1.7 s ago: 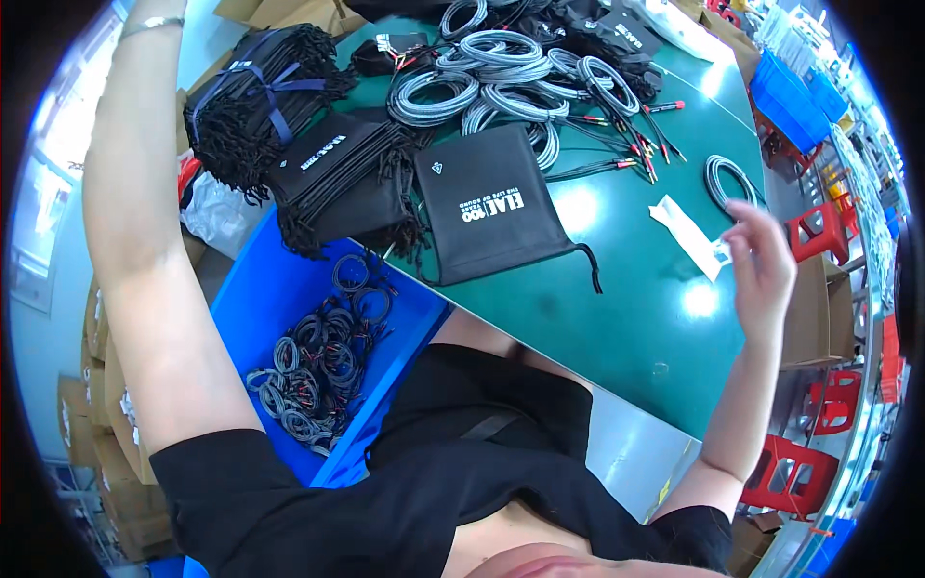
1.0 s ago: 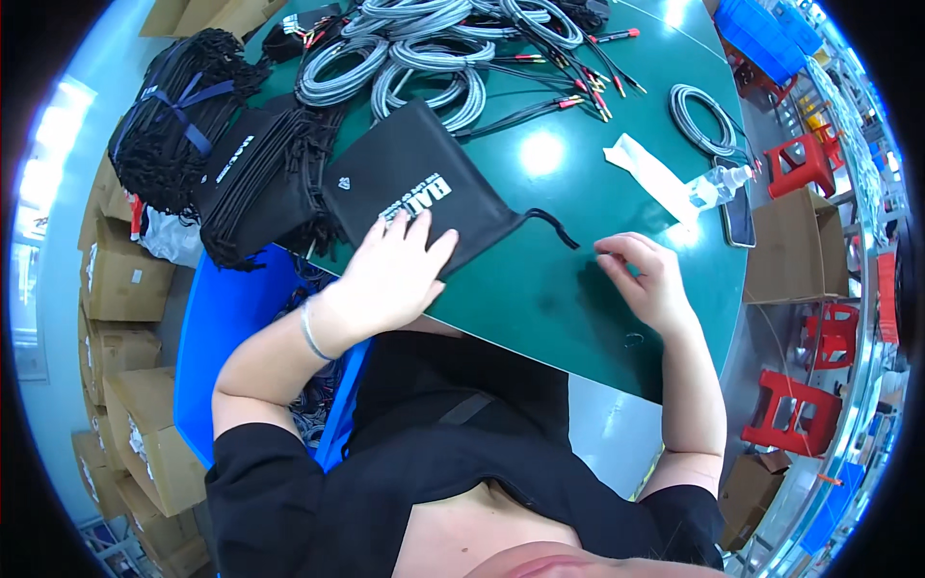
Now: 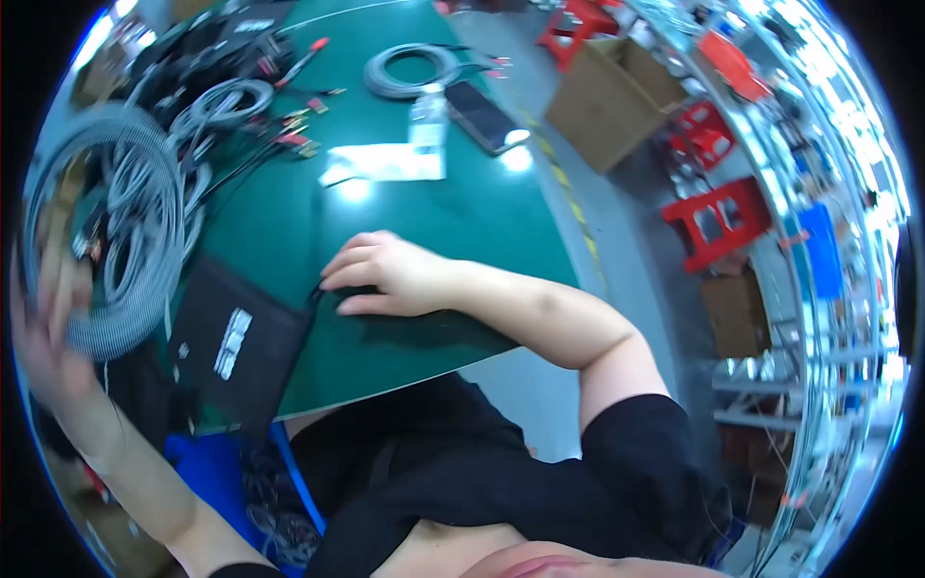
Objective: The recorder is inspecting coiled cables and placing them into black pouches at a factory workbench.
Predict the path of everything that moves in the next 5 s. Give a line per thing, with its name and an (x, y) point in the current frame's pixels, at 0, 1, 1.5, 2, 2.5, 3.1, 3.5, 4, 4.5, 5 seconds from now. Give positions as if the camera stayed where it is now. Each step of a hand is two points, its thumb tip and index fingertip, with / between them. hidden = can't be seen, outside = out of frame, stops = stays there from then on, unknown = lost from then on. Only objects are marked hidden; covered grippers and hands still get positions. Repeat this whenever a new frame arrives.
coiled grey braided cable with banana plugs: (104, 231) (332, 368) (343, 368) (328, 374) (332, 378) (333, 370) (327, 361) (328, 360) (326, 358) (321, 353)
left hand: (32, 258)/(51, 225) (231, 278)/(245, 262) (294, 261)/(298, 263) (329, 283)/(340, 272) (340, 274)/(351, 260) (334, 286)/(343, 276) (333, 298)/(341, 285) (327, 298)/(342, 286) (322, 282)/(328, 267) (324, 290)/(324, 276)
right hand: (354, 310)/(329, 286) (345, 239)/(345, 259) (340, 254)/(344, 257) (355, 278)/(352, 277) (373, 274)/(360, 267) (360, 285)/(353, 277) (366, 289)/(349, 281) (362, 292)/(347, 280) (362, 285)/(348, 266) (362, 293)/(346, 284)

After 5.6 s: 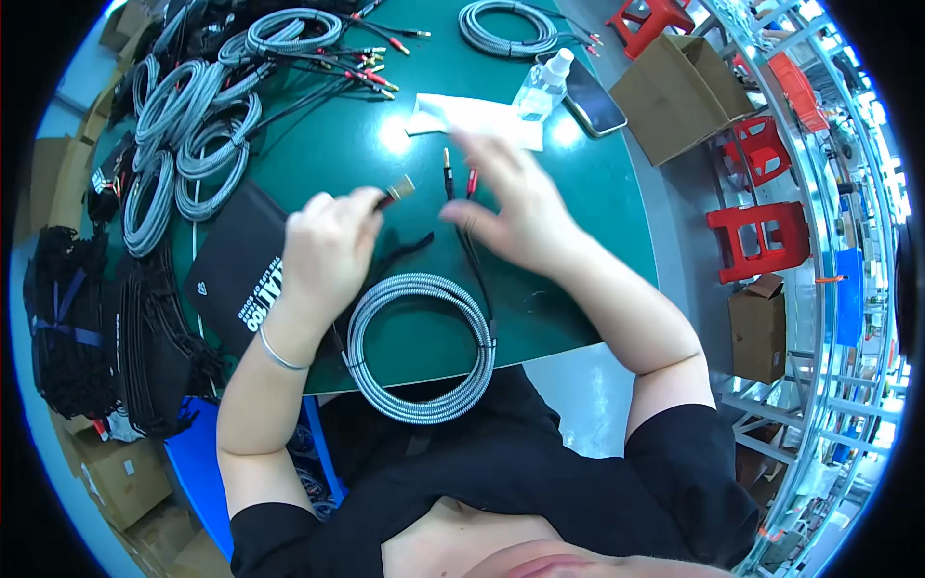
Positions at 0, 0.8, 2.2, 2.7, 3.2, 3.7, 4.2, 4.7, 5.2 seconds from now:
coiled grey braided cable with banana plugs: (419, 348) (422, 360) (433, 357) (286, 270) (283, 244) (263, 260) stops
left hand: (375, 218)/(376, 199) (419, 247)/(410, 241) (403, 286)/(390, 268) (232, 172)/(227, 128) (368, 292)/(374, 262) (436, 239)/(439, 235) (437, 243)/(420, 240) (436, 278)/(424, 256) (434, 310)/(428, 289)
right hand: (456, 206)/(451, 140) (433, 242)/(432, 227) (447, 202)/(452, 186) (437, 280)/(425, 249) (458, 254)/(456, 240) (460, 235)/(447, 222) (443, 240)/(450, 229) (446, 263)/(452, 244) (456, 290)/(461, 268)

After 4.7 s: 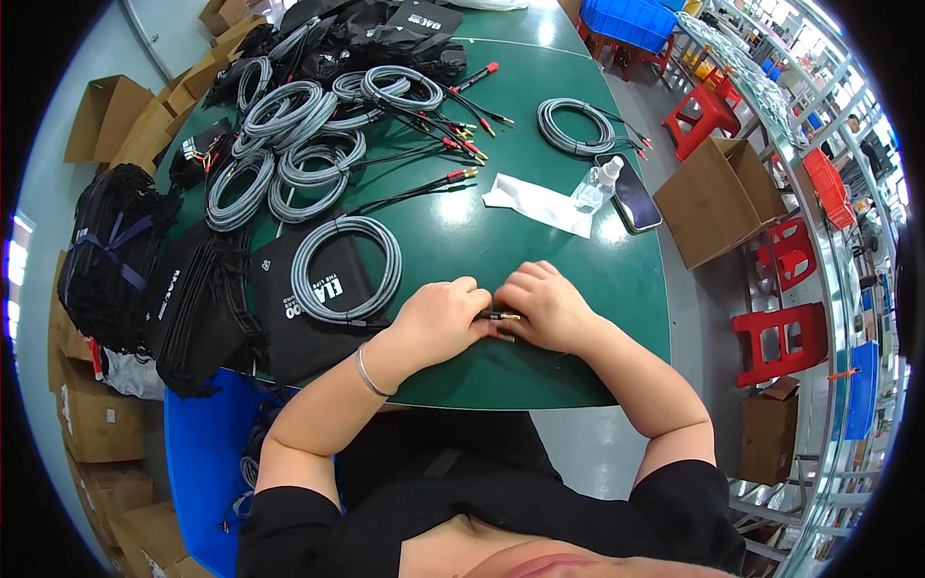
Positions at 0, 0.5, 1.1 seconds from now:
left hand: (487, 330)/(481, 309) (480, 356)/(479, 336) (494, 322)/(488, 324)
right hand: (498, 318)/(507, 303) (502, 343)/(510, 325) (511, 310)/(506, 301)

